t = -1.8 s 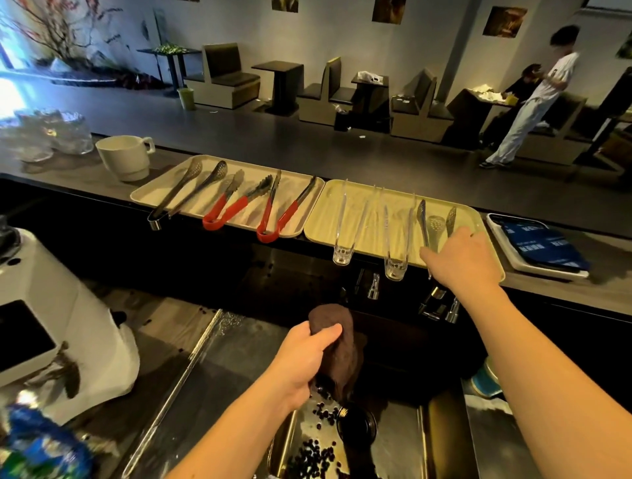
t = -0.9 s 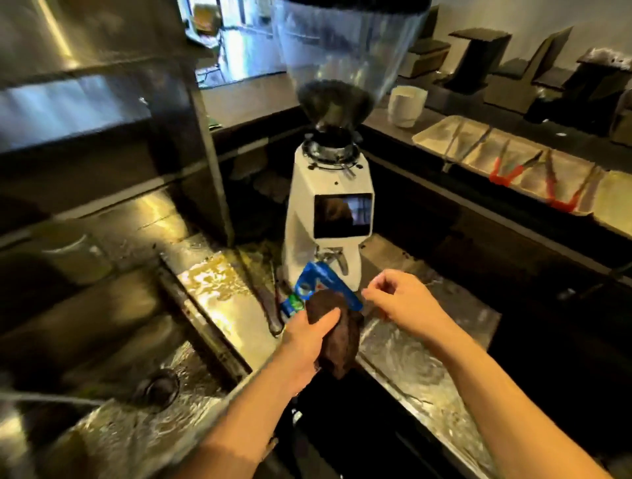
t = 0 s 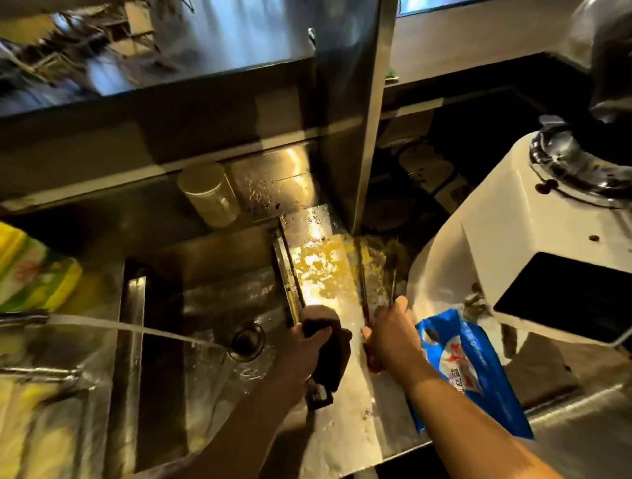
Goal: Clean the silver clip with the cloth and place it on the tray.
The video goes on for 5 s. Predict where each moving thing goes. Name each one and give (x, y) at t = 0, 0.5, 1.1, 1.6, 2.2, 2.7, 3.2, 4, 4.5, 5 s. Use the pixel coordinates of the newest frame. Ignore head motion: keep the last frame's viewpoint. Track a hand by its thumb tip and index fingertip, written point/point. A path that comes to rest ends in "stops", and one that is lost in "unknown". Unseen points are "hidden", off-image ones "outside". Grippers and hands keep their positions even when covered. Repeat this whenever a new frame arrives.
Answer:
brown cloth: (328, 351) (301, 337) (99, 370) (139, 347) (146, 344) (134, 335) (144, 340) (133, 340) (143, 334) (150, 333)
red-handled metal tongs: (378, 311) (365, 300) (153, 361) (132, 371) (137, 374) (187, 376) (158, 362) (143, 381) (144, 369) (148, 361)
left hand: (328, 330)/(328, 327) (304, 322)/(304, 315) (79, 346)/(97, 346) (140, 333)/(142, 329) (138, 330)/(150, 322) (128, 326)/(133, 323) (121, 324)/(150, 319) (130, 331)/(138, 328) (133, 328)/(145, 323) (132, 319)/(148, 318)
right hand: (364, 324)/(377, 322) (352, 308)/(362, 318) (154, 400)/(150, 385) (132, 410)/(135, 401) (144, 409)/(141, 401) (185, 406)/(178, 398) (150, 410)/(155, 356) (157, 419)/(144, 402) (163, 398)/(152, 402) (169, 390)/(169, 395)

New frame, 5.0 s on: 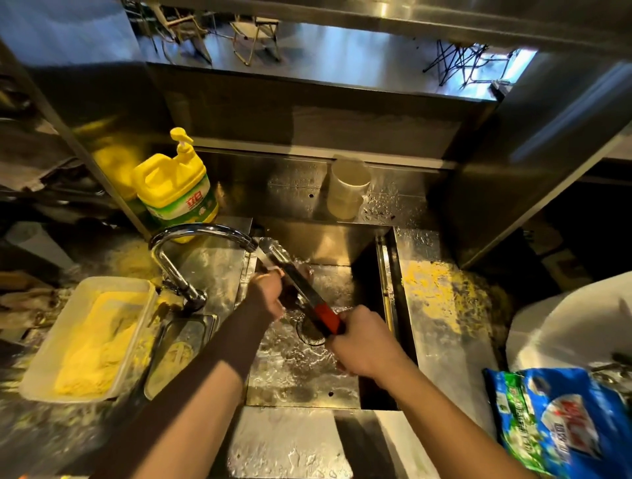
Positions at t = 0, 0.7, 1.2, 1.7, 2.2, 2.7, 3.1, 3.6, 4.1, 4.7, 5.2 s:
brown cloth: (291, 288) (287, 312) (309, 310) (495, 383) outside hidden hidden hidden hidden outside (323, 336)
red-handled metal tongs: (321, 312) (380, 307) (386, 314) outside hidden hidden hidden hidden hidden hidden hidden
left hand: (280, 270)/(293, 275) (286, 294)/(286, 294) (315, 286)/(309, 283) (512, 360)/(507, 359) outside unknown
right hand: (334, 343)/(335, 346) (387, 338)/(391, 334) (386, 347)/(390, 347) outside/(586, 457) unknown

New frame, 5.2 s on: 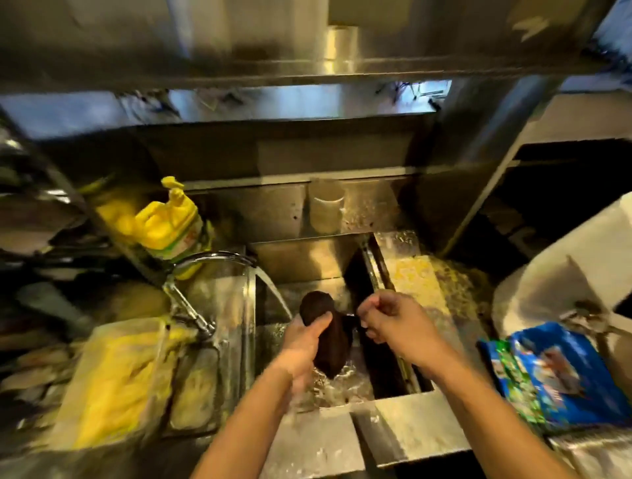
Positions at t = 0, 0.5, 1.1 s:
brown cloth: (327, 332) (249, 313) (200, 273)
left hand: (331, 318)/(331, 315) (250, 309)/(253, 306) (210, 281)/(198, 280)
right hand: (367, 315)/(362, 318) (226, 258)/(223, 245) (226, 254)/(223, 247)

